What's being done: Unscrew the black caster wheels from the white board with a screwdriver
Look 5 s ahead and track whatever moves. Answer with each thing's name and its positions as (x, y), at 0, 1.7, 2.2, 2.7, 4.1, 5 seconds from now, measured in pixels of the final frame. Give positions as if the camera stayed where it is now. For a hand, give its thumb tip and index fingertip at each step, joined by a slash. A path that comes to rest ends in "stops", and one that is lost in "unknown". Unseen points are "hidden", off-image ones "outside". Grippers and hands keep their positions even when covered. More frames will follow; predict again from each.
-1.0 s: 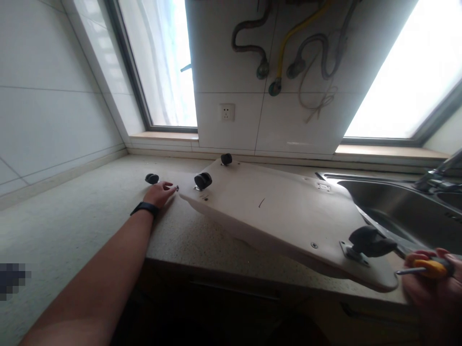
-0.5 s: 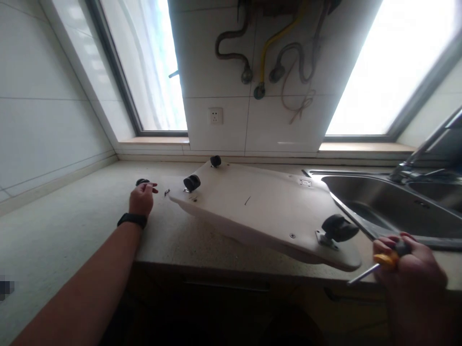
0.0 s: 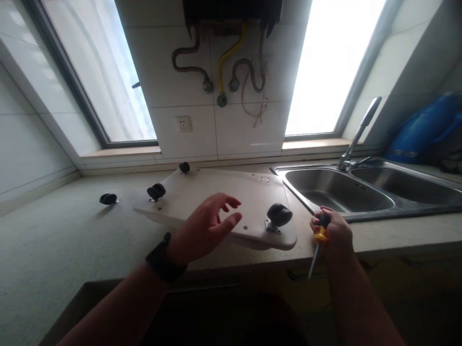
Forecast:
white board: (217, 200) (217, 200) (217, 200) (215, 207) (206, 209) (178, 218)
black caster wheel: (279, 216) hidden (101, 206) (92, 209) stops

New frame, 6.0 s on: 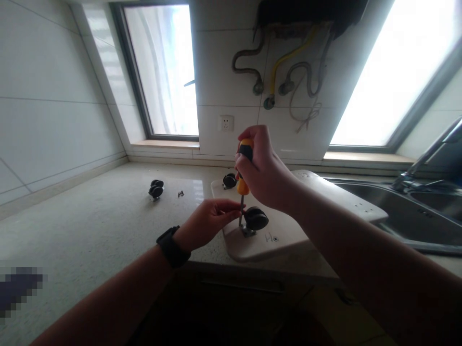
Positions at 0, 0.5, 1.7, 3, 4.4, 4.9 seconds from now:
left hand: (243, 214)/(250, 207) (247, 213)/(251, 208) (247, 211)/(250, 208) (248, 207)/(252, 201) (250, 207)/(255, 201) (255, 206)/(245, 204)
right hand: (238, 161)/(240, 141) (240, 161)/(236, 141) (236, 163)/(241, 149) (235, 157)/(235, 150) (243, 165)/(235, 151) (227, 163)/(250, 155)

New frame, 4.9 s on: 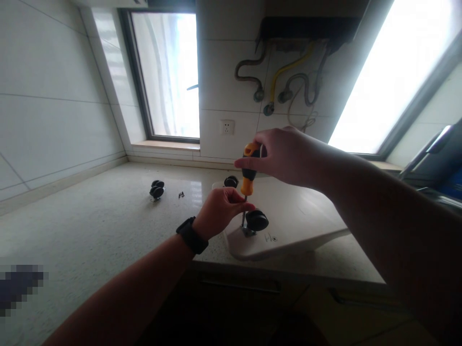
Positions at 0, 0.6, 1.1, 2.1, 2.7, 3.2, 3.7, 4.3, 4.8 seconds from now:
yellow and black screwdriver: (248, 182) (252, 181) (248, 180) (250, 183) (254, 180) (276, 168) (287, 174) (282, 183) (282, 187)
small dark screw: hidden hidden hidden hidden (241, 227) (234, 200) (182, 187) (179, 197) (179, 196)
left hand: (257, 207)/(247, 205) (253, 208)/(259, 205) (258, 209)/(242, 206) (256, 208)/(250, 207) (255, 208)/(250, 205) (236, 207)/(235, 204) (183, 188)/(183, 190) (177, 199)/(176, 199) (178, 198)/(178, 196)
right hand: (234, 166)/(254, 160) (253, 167)/(246, 151) (247, 166)/(247, 159) (238, 173)/(239, 155) (246, 165)/(247, 148) (290, 146)/(294, 137) (307, 156)/(310, 151) (295, 165)/(300, 160) (297, 170)/(301, 164)

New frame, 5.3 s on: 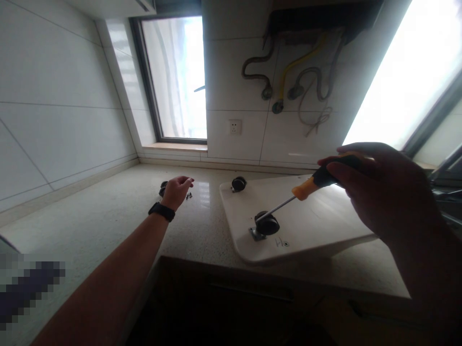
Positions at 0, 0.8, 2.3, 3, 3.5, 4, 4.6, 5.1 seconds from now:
yellow and black screwdriver: (307, 188) (271, 194) (273, 196) (266, 194) (268, 193) (266, 194) (269, 195) (273, 193)
left hand: (193, 180)/(194, 183) (258, 227)/(266, 222) (269, 225)/(272, 221) (268, 222)/(265, 219) (272, 222)/(258, 219) (267, 217)/(274, 216) (276, 224)/(256, 218) (275, 220)/(266, 212)
right hand: (326, 164)/(337, 152) (257, 185)/(260, 152) (246, 175)/(275, 165) (257, 181)/(255, 156) (248, 178)/(264, 163) (263, 179)/(255, 150) (253, 179)/(266, 162) (254, 173)/(266, 157)

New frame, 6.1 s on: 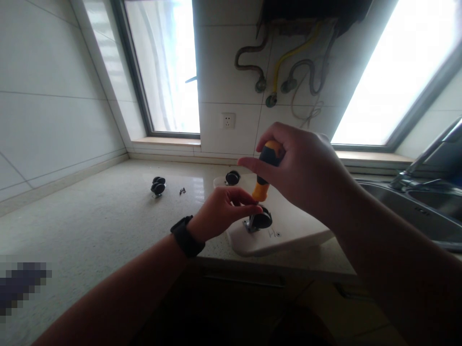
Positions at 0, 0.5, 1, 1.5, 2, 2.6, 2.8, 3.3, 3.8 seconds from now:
right hand: (238, 162)/(259, 156) (243, 173)/(249, 146) (244, 165)/(254, 139) (244, 166)/(246, 142) (243, 160)/(249, 145) (263, 159)/(249, 147) (243, 168)/(249, 151) (243, 167)/(248, 146) (265, 164)/(251, 142)

